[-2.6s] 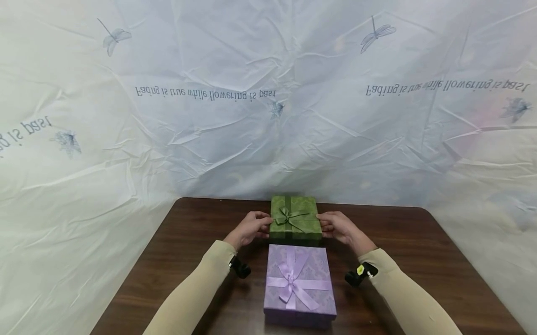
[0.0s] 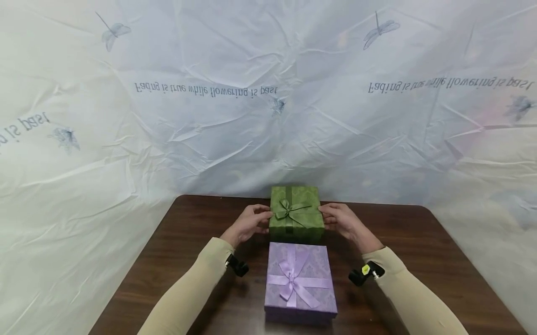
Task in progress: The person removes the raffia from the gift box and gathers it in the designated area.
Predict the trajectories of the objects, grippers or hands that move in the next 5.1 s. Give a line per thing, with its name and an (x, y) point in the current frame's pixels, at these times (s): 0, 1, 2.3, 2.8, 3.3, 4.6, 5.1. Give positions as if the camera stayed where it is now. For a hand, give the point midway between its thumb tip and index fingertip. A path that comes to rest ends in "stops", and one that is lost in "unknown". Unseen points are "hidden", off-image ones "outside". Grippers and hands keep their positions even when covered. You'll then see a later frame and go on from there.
green gift box lid with ribbon bow: (296, 209) (296, 204) (295, 201) (295, 199) (296, 199) (299, 202) (301, 206)

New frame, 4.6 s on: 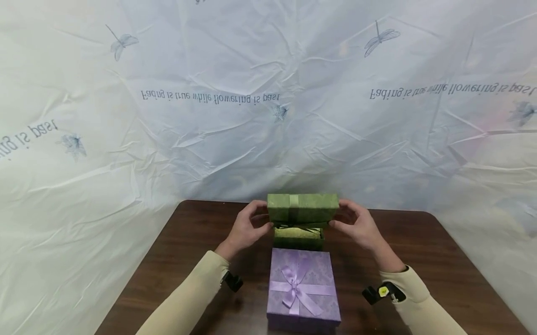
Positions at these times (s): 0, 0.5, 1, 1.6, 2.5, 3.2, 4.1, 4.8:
green gift box lid with ribbon bow: (302, 207) (304, 211) (306, 219) (306, 222) (304, 226) (307, 228) (306, 232) (304, 232)
right hand: (334, 216) (335, 216) (338, 220) (337, 223) (336, 227) (344, 217) (338, 224) (335, 222)

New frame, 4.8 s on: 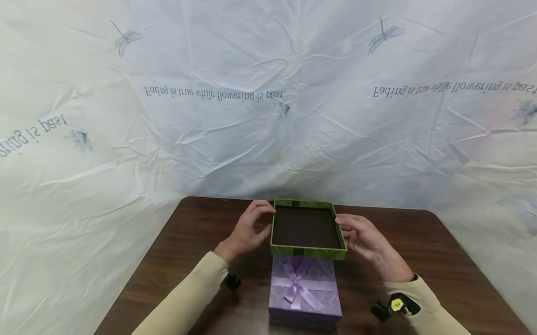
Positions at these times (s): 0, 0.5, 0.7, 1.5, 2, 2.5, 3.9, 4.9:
green gift box lid with ribbon bow: (306, 229) (306, 226) (307, 227) (304, 228) (297, 225) (284, 220) (258, 215) (247, 216)
left hand: (275, 221) (275, 217) (275, 217) (277, 221) (269, 217) (257, 213) (232, 209) (224, 211)
right hand: (337, 219) (337, 219) (336, 219) (335, 219) (329, 214) (316, 210) (288, 207) (274, 208)

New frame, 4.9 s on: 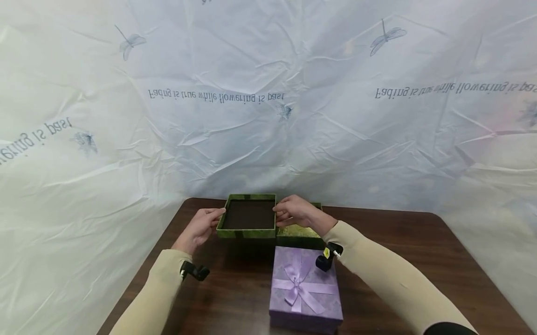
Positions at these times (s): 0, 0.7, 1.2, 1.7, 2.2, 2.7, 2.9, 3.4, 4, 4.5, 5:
green gift box lid with ribbon bow: (248, 216) (241, 218) (237, 221) (233, 225) (231, 228) (230, 229) (230, 232) (229, 235) stops
left hand: (226, 211) (217, 216) (216, 215) (212, 220) (210, 223) (210, 227) (210, 229) stops
right hand: (276, 209) (269, 212) (264, 215) (262, 222) (259, 225) (256, 226) (254, 229) (249, 234) (250, 230) stops

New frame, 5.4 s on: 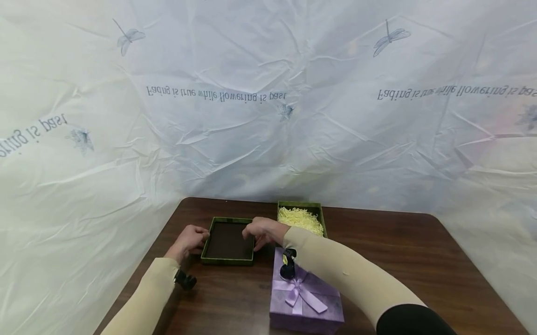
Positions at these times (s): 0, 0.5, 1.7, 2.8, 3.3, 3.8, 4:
left hand: (208, 235) (207, 236) (245, 221) (272, 224) (277, 227) stops
right hand: (248, 232) (248, 228) (275, 221) (291, 225) stops

